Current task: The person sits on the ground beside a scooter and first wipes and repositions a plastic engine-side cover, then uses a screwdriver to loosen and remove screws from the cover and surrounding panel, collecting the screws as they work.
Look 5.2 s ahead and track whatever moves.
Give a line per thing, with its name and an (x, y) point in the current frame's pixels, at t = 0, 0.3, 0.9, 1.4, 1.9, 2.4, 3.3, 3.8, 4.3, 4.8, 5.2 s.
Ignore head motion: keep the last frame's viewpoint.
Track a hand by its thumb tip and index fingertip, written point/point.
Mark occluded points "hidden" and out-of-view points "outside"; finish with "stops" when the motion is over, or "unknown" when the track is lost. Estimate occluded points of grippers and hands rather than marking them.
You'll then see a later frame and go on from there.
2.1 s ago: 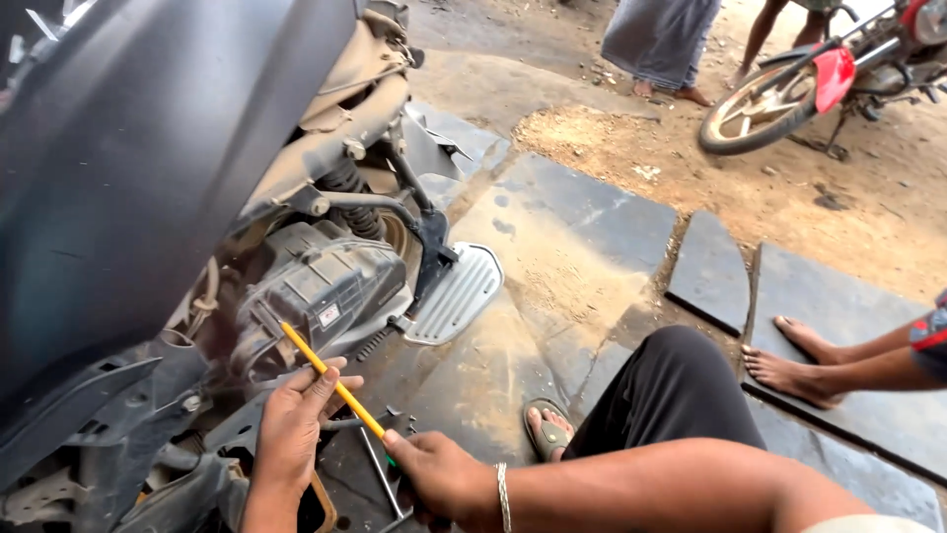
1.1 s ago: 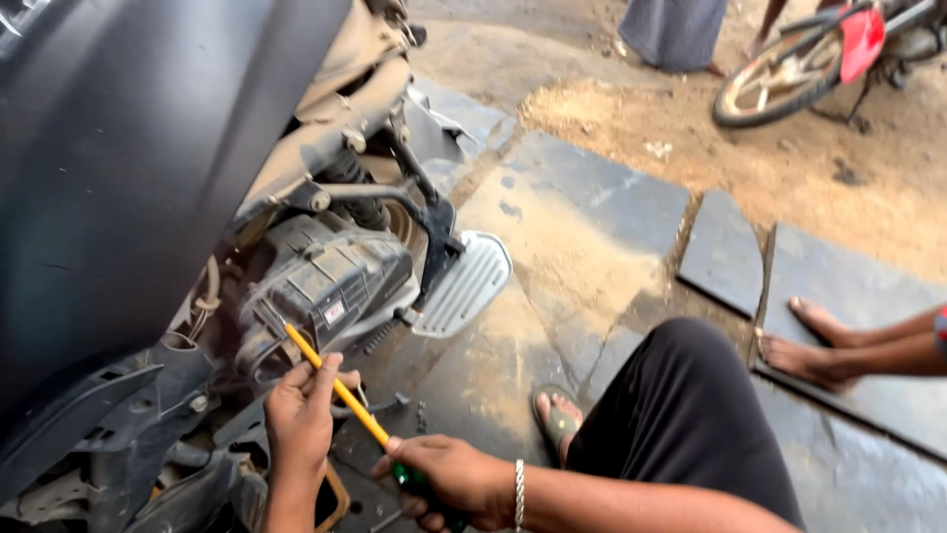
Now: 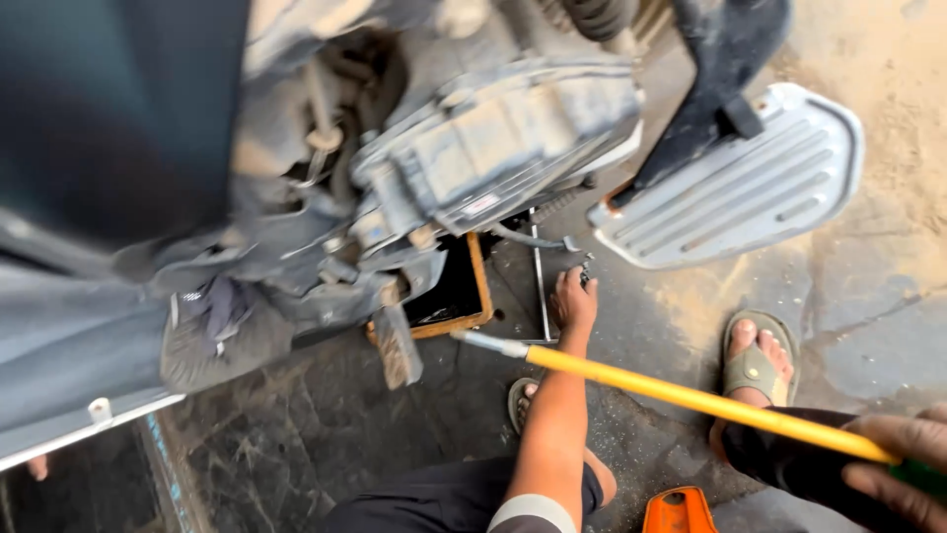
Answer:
long yellow screwdriver with green handle: (725, 407) (738, 418) (818, 386) (862, 386) (821, 389) (717, 352) (715, 367) (726, 318) (731, 303) (723, 329) (748, 324)
left hand: (591, 279)/(580, 272) (589, 303)/(585, 296) (614, 240)/(617, 240) (678, 209)/(697, 202) (684, 194)/(694, 187) (678, 186)/(715, 182) (687, 265)/(707, 255) (717, 306)/(727, 310) (608, 398)/(614, 351) (560, 334)/(564, 302) (530, 319)/(533, 291)
right hand: (857, 469)/(856, 417) (869, 485)/(859, 428) (888, 448)/(897, 416) (895, 447)/(893, 427) (860, 427)/(818, 440) (734, 379)/(711, 378) (728, 380)/(705, 400) (734, 378)/(734, 379) (723, 343)/(746, 362) (713, 366)/(746, 379) (734, 360)/(759, 378)

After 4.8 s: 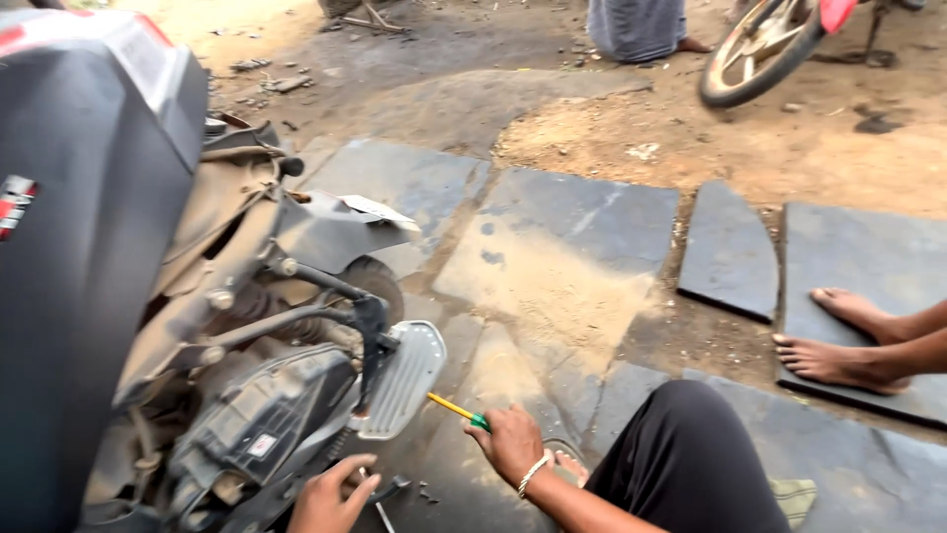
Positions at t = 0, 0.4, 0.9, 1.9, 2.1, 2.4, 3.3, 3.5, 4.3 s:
left hand: (372, 475)/(368, 456) (364, 502)/(360, 484) (369, 508)/(364, 488) (272, 443)/(229, 411) (375, 471)/(357, 410) (361, 448)/(363, 400) (401, 475)/(389, 441) (393, 474)/(384, 442) (385, 474)/(375, 443)
right hand: (463, 431)/(490, 431) (474, 422)/(500, 428) (474, 416)/(493, 439) (471, 427)/(491, 429) (470, 425)/(488, 444) (475, 431)/(497, 436) (475, 428)/(503, 446) (472, 432)/(490, 453) (471, 435)/(492, 451)

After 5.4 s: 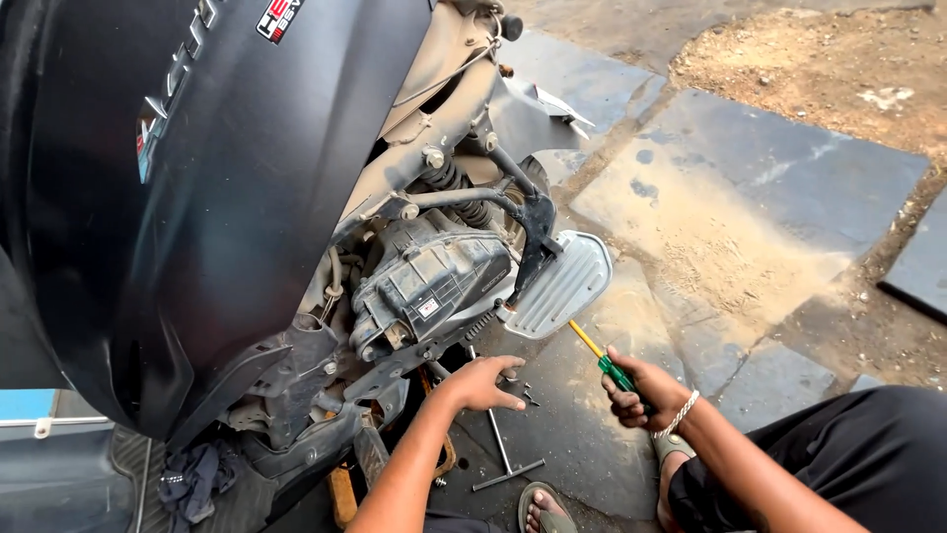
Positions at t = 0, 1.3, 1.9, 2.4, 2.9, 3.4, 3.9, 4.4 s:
long yellow screwdriver with green handle: (593, 348) (592, 345) (584, 350) (575, 338) (591, 344) (595, 349) (602, 362) (600, 340)
left hand: (520, 411)/(520, 359) (505, 398)/(509, 371) (495, 423)/(502, 379) (521, 422)/(519, 398) (526, 404)/(521, 409) (535, 412)/(535, 409) (536, 406)/(536, 402) (539, 406)/(539, 402)
right hand: (612, 348)/(618, 380) (604, 351)/(613, 389) (586, 366)/(609, 388) (586, 349)/(604, 381) (593, 355)/(597, 354) (602, 362)/(610, 367) (604, 378)/(605, 392) (592, 357)/(594, 363)

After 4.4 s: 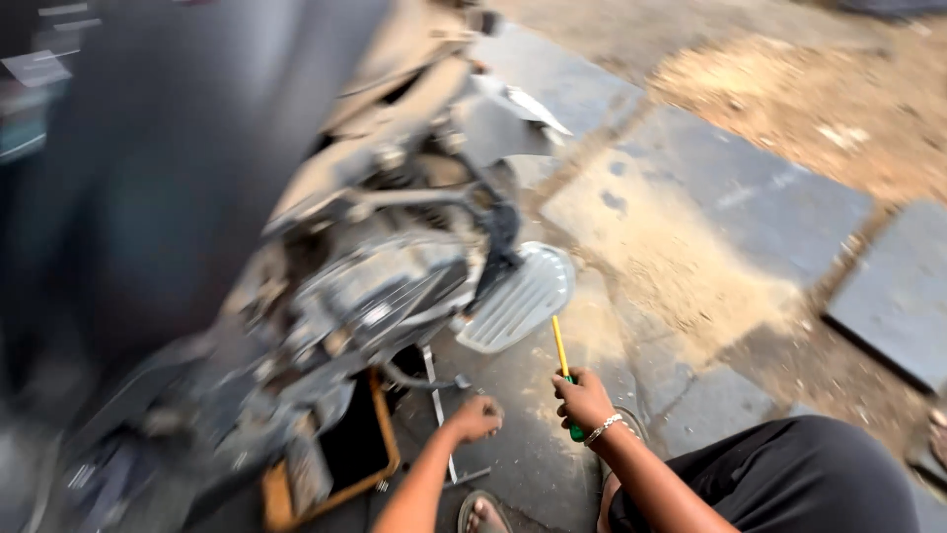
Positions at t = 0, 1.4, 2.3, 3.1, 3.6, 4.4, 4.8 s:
long yellow screwdriver with green handle: (562, 355) (484, 361) (483, 367) (483, 375) (439, 386) (447, 358) (458, 359)
left hand: (496, 416)/(497, 411) (377, 283)/(381, 284) (388, 284)/(392, 285) (384, 292)/(391, 293) (381, 291)/(382, 281) (390, 281)/(374, 266) (408, 282)/(397, 274)
right hand: (553, 373)/(555, 378) (517, 397)/(513, 383) (514, 397)/(511, 390) (518, 393)/(508, 398) (457, 415)/(456, 406) (452, 404)/(449, 398) (461, 404)/(451, 408)

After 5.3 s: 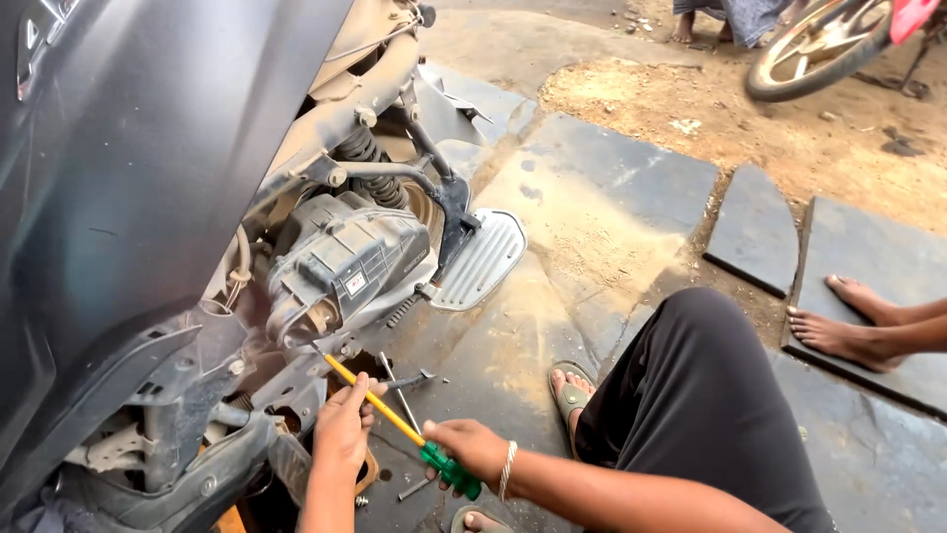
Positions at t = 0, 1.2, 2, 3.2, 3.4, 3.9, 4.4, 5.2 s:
long yellow screwdriver with green handle: (394, 419) (383, 448) (391, 435) (396, 444) (393, 438) (388, 439) stops
left hand: (360, 379)/(375, 383) (363, 420)/(378, 426) (357, 410)/(381, 406) (380, 408)/(395, 411) (380, 415)/(397, 419) (380, 417)/(392, 420) (363, 410)/(386, 406) (360, 408)/(378, 407)
right hand: (425, 433)/(420, 452) (433, 479)/(428, 484) (432, 457)/(425, 506) (436, 475)/(447, 470) (444, 467)/(445, 460) (433, 457)/(440, 474) (421, 452)/(424, 516) (426, 456)/(449, 479)

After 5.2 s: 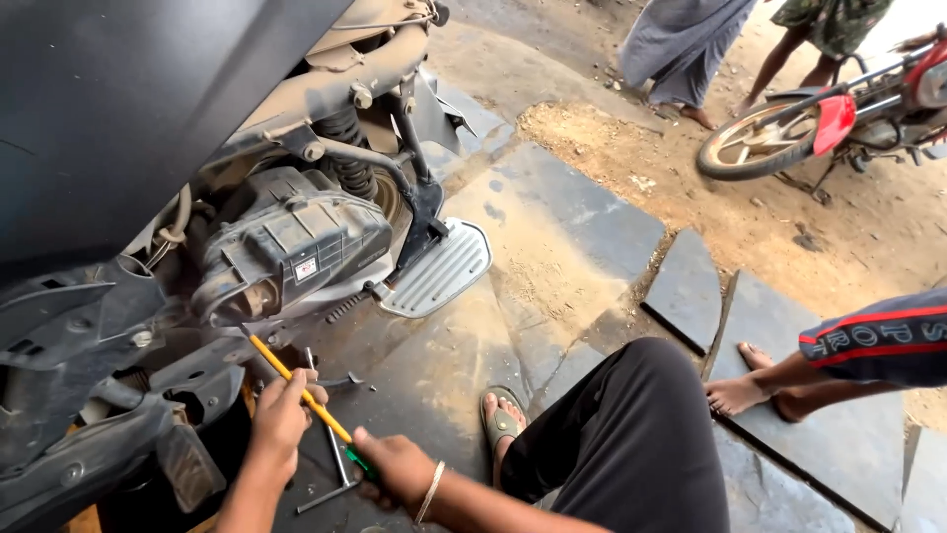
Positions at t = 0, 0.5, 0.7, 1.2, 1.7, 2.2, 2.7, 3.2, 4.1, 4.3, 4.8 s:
long yellow screwdriver with green handle: (318, 409) (320, 401) (322, 396) (300, 384) (307, 389) (316, 388) (371, 378) (410, 342) (410, 336) (415, 333) (408, 355)
left hand: (297, 372)/(316, 374) (298, 364)/(309, 369) (303, 364)/(313, 366) (294, 348)/(295, 350) (301, 350)/(276, 352) (306, 340)/(282, 344) (292, 337)/(298, 334) (297, 257)/(297, 254) (293, 282)/(308, 271) (302, 281)/(314, 274) (312, 268)/(314, 264)
right hand: (359, 432)/(378, 458) (359, 426)/(365, 476) (349, 447)/(369, 467) (342, 418)/(351, 450) (333, 423)/(341, 457) (336, 405)/(343, 449) (413, 400)/(407, 414) (443, 364)/(440, 375) (443, 358)/(445, 355) (451, 364)/(455, 347) (435, 394)/(430, 378)

